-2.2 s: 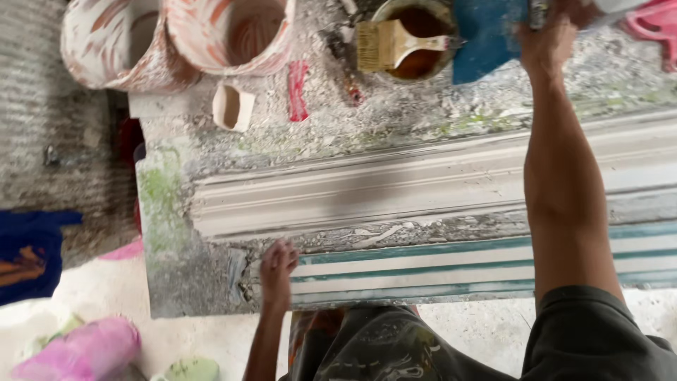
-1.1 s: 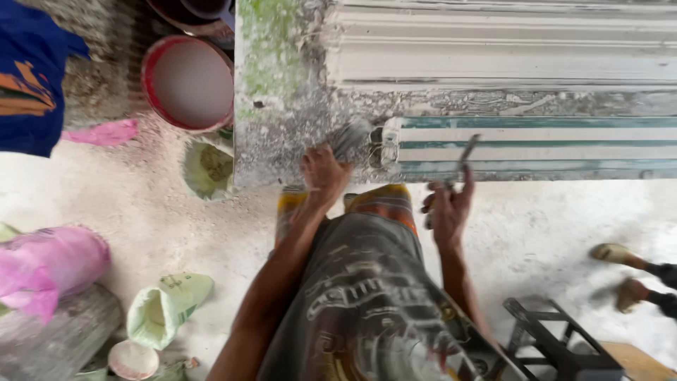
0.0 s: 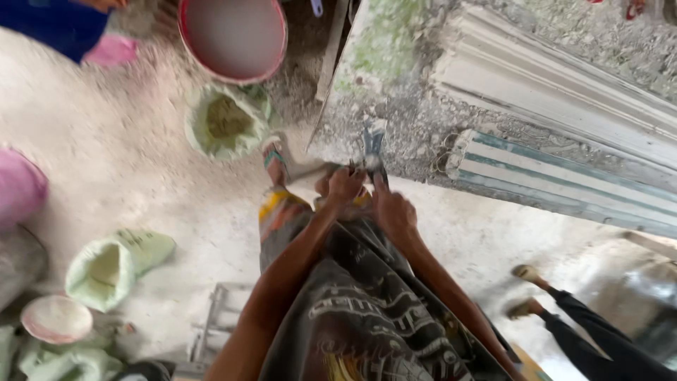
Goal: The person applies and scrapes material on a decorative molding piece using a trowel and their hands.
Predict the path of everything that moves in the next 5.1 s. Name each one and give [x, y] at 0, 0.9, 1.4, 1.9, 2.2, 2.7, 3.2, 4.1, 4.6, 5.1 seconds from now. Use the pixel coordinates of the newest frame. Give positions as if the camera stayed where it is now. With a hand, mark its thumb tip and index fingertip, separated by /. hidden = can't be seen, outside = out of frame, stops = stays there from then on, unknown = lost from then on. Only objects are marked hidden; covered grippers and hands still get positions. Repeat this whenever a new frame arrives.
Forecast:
metal putty knife: [377, 173] [383, 154] [376, 170] [388, 138] [364, 169] [368, 161] [371, 154] [368, 161] [377, 157] [379, 159]
blue profiled scraper plate: [372, 142] [369, 150] [374, 138] [368, 143] [356, 149] [353, 148] [358, 159] [356, 159] [360, 158] [362, 157]
left hand: [357, 168]/[361, 185] [365, 175]/[363, 194] [367, 176]/[363, 193] [364, 165]/[363, 170] [344, 161]/[342, 168] [342, 157]/[341, 165] [336, 160]/[326, 173] [352, 163]/[347, 159] [353, 171]/[347, 168] [353, 171]/[346, 170]
right hand: [376, 198]/[377, 182] [376, 170]/[380, 155] [367, 190]/[373, 178] [378, 142]/[390, 121] [361, 186]/[367, 190] [376, 167]/[379, 165] [367, 174]/[371, 171] [368, 187]/[369, 179] [378, 181]/[382, 177] [377, 186]/[381, 180]

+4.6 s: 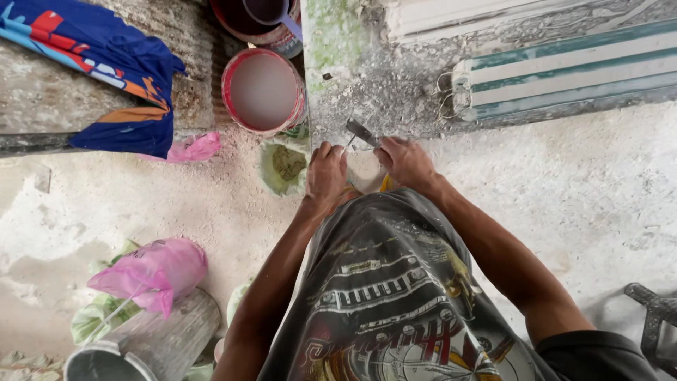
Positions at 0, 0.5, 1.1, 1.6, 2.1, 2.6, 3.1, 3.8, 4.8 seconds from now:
metal putty knife: [368, 137] [371, 138] [369, 132] [373, 137] [381, 124] [387, 124] [390, 129] [397, 119] [364, 141]
blue profiled scraper plate: [349, 144] [352, 142] [350, 140] [352, 140] [356, 135] [356, 133] [366, 141] [370, 148] [356, 129]
left hand: [349, 158]/[343, 158] [351, 158]/[345, 160] [347, 156]/[343, 160] [348, 158]/[344, 162] [348, 159]/[344, 156] [346, 157]/[341, 153] [345, 150]/[334, 150] [372, 150]/[378, 156] [378, 151]/[387, 167]
right hand: [377, 157]/[382, 152] [379, 162]/[383, 156] [380, 158]/[384, 151] [383, 163]/[386, 155] [389, 149]/[393, 145] [393, 145]/[399, 144] [388, 147]/[391, 136] [391, 143]/[400, 135] [368, 165]/[373, 149]

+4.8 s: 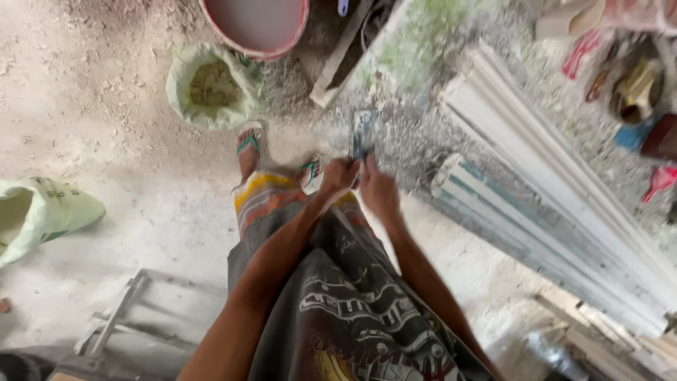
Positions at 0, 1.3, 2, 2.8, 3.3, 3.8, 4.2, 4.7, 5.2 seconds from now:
metal putty knife: [368, 150] [365, 150] [376, 133] [361, 150] [362, 163] [362, 147] [383, 131] [346, 142] [387, 147]
blue profiled scraper plate: [362, 132] [352, 143] [346, 144] [345, 142] [344, 142] [344, 132] [340, 131] [329, 144] [346, 141]
left hand: [370, 166]/[359, 182] [349, 164]/[339, 175] [340, 155]/[333, 163] [340, 155]/[337, 163] [329, 158]/[334, 174] [322, 149]/[324, 158] [320, 146]/[322, 156] [298, 119]/[319, 143] [347, 177]/[330, 159]
right hand: [359, 174]/[366, 161] [372, 175]/[369, 159] [381, 157]/[379, 139] [365, 173]/[367, 157] [363, 186]/[363, 190] [361, 165]/[364, 169] [378, 151]/[378, 143] [347, 166]/[351, 147] [383, 170]/[385, 159]

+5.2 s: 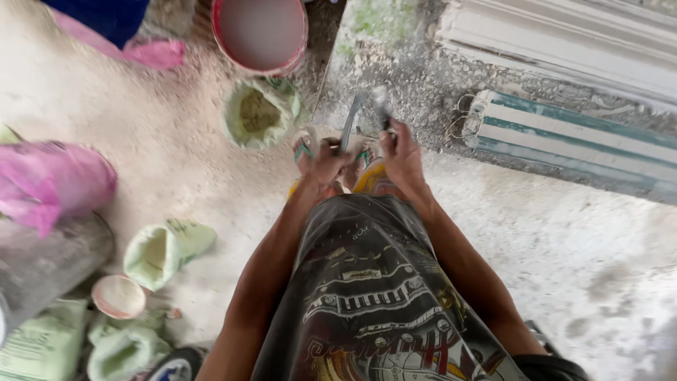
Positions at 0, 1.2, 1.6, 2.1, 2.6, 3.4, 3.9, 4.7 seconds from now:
metal putty knife: [384, 114] [385, 111] [394, 121] [377, 105] [387, 131] [385, 129] [373, 130] [394, 112]
blue profiled scraper plate: [350, 123] [381, 130] [377, 134] [376, 129] [379, 120] [376, 116] [374, 115] [369, 122]
left hand: [359, 157]/[343, 145] [381, 144]/[388, 160] [368, 145]/[378, 159] [370, 143]/[377, 149] [386, 144]/[386, 156] [370, 144]/[369, 148] [371, 149]/[360, 145] [357, 150]/[351, 140]
right hand: [386, 139]/[387, 127] [392, 123]/[390, 106] [397, 136]/[393, 118] [385, 122]/[382, 105] [391, 153]/[391, 136] [393, 154]/[389, 138] [371, 151]/[374, 133] [391, 130]/[395, 119]

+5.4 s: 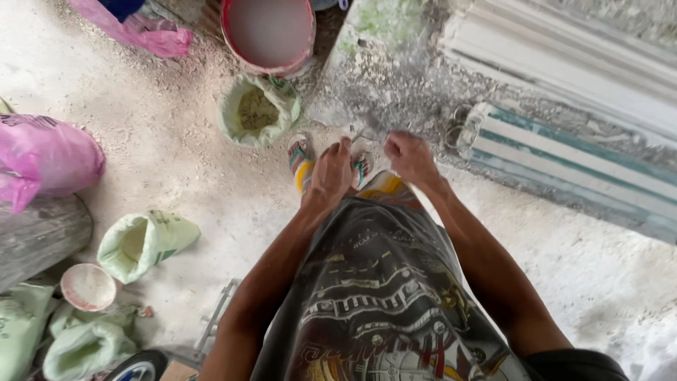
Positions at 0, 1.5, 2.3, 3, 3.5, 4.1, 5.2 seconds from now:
metal putty knife: [383, 135] [405, 114] [431, 122] [319, 92] [388, 86] [399, 123] [379, 101]
blue profiled scraper plate: [359, 134] [364, 122] [319, 70] [274, 119] [329, 113] [367, 143] [382, 122]
left hand: [351, 162]/[348, 137] [343, 158]/[341, 149] [324, 107]/[323, 118] [281, 161]/[276, 159] [318, 136]/[313, 140] [356, 122]/[349, 121] [397, 145]/[395, 158]
right hand: [384, 152]/[393, 158] [406, 133]/[406, 135] [432, 144]/[435, 132] [340, 105]/[332, 102] [393, 113]/[405, 96] [398, 150]/[403, 136] [382, 118]/[379, 103]

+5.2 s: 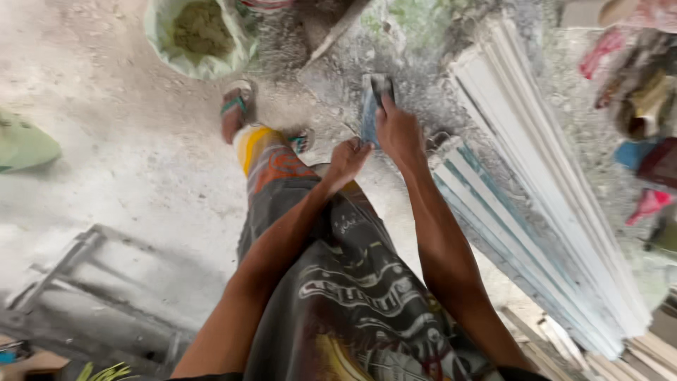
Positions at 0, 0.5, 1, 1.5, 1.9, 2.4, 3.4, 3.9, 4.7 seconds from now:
metal putty knife: [384, 94] [377, 117] [372, 100] [374, 84] [366, 99] [358, 116] [279, 71] [321, 50] [352, 118]
blue profiled scraper plate: [369, 114] [370, 106] [368, 114] [364, 110] [345, 108] [338, 110] [165, 41] outside [331, 58]
left hand: [377, 143]/[366, 155] [377, 144]/[363, 159] [382, 144]/[369, 157] [367, 145]/[359, 157] [336, 119]/[342, 137] [327, 120]/[320, 143] [167, 89]/[188, 104] [227, 33]/[238, 62] [295, 63]/[294, 66]
right hand: [382, 113]/[382, 96] [376, 148]/[378, 132] [373, 133]/[374, 113] [377, 111]/[377, 95] [383, 124]/[384, 131] [354, 134]/[356, 140] [265, 105]/[269, 100] [327, 74]/[322, 86] [365, 113]/[374, 112]

